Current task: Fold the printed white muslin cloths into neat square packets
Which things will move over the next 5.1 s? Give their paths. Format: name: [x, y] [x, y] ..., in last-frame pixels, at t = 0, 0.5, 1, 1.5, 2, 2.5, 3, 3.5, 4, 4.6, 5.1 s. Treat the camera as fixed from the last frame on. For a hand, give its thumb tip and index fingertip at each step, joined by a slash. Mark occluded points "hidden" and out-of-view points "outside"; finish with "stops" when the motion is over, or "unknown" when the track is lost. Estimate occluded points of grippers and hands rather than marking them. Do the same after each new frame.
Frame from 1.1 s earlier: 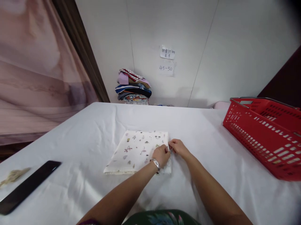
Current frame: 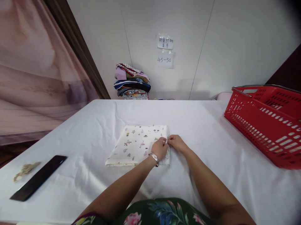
left hand: [165, 144]/[166, 141] [169, 145]/[165, 142] [165, 143]/[165, 143] [166, 144]/[166, 144] [168, 142]/[166, 145] [168, 157]/[164, 158] [169, 156]/[169, 159] [171, 160]/[169, 162] [161, 152]/[160, 142] [164, 153]/[161, 142] [165, 154]/[162, 142]
right hand: [168, 142]/[169, 143] [168, 140]/[169, 142] [169, 137]/[169, 139] [169, 140]/[169, 142] [169, 142]/[172, 145] [169, 152]/[170, 153] [172, 154]/[171, 155] [163, 144]/[160, 142] [167, 138]/[164, 138] [166, 130]/[166, 132] [147, 135]/[148, 127]

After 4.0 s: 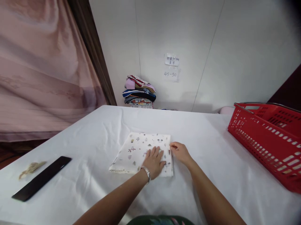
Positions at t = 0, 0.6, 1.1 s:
right hand: [171, 148]/[168, 148] [170, 140]/[170, 142] [152, 143]/[153, 135]

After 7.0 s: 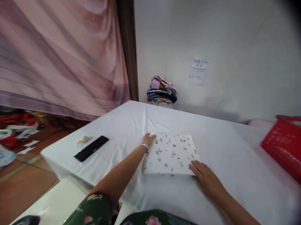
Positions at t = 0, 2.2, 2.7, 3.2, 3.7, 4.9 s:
folded printed white muslin cloth: [171, 154] [168, 149] stops
left hand: [155, 136]/[150, 134] [153, 133]/[149, 130] [187, 151]/[186, 145] [189, 149]/[186, 150] stops
right hand: [205, 178]/[190, 167] [191, 154]/[192, 151] [190, 146]/[190, 149] [191, 147]/[191, 150] stops

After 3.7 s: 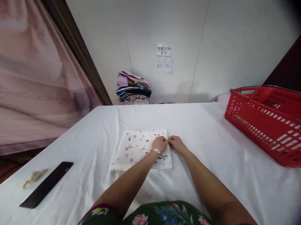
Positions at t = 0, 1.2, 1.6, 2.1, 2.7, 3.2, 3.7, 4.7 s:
left hand: [165, 141]/[166, 142] [166, 143]/[165, 143] [166, 143]/[166, 144] [153, 145]/[149, 138] [139, 154]/[136, 146] [127, 174]/[128, 158] [114, 170]/[127, 160] [102, 154]/[96, 138]
right hand: [168, 141]/[168, 142] [169, 141]/[169, 143] [166, 140]/[169, 144] [169, 141]/[170, 144] [152, 162]/[149, 149] [169, 169]/[159, 164] [171, 167]/[156, 162] [176, 129]/[168, 115]

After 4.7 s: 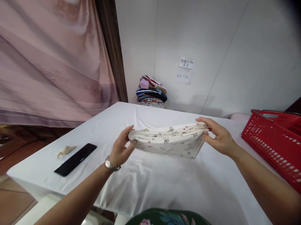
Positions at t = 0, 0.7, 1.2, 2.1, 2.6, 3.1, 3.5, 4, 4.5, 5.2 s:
folded printed white muslin cloth: [169, 140] [165, 156] [166, 157] [165, 159] [166, 158] [165, 159] [166, 160] [167, 158] [165, 157] [165, 156]
left hand: [135, 141]/[133, 127] [151, 135]/[150, 129] [154, 138]/[157, 137] [159, 137]/[158, 136] [156, 140]/[159, 140] [160, 135]/[157, 136] [160, 134]/[157, 135] [158, 139]/[157, 132] [156, 144]/[154, 135] [155, 147]/[153, 137]
right hand: [204, 133]/[199, 119] [183, 138]/[183, 131] [184, 142]/[184, 131] [184, 139]/[183, 132] [186, 142]/[184, 132] [182, 138]/[183, 129] [181, 137]/[181, 133] [182, 136]/[180, 133] [172, 145]/[173, 136] [172, 146]/[173, 138]

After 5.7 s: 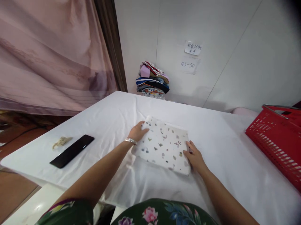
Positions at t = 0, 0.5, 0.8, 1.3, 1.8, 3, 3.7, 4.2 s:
folded printed white muslin cloth: [164, 144] [161, 143] [162, 144] [167, 140] stops
left hand: [148, 129]/[145, 123] [141, 137]/[136, 133] [140, 137]/[136, 132] [150, 115]/[150, 117] [153, 142]/[150, 142] [156, 151]/[153, 157] [150, 132]/[149, 137] [151, 129]/[150, 134]
right hand: [184, 150]/[185, 142] [179, 144]/[179, 136] [174, 133]/[175, 126] [184, 145]/[191, 151] [186, 146]/[187, 145] [191, 148]/[192, 152] [178, 129]/[180, 130] [180, 128]/[182, 133]

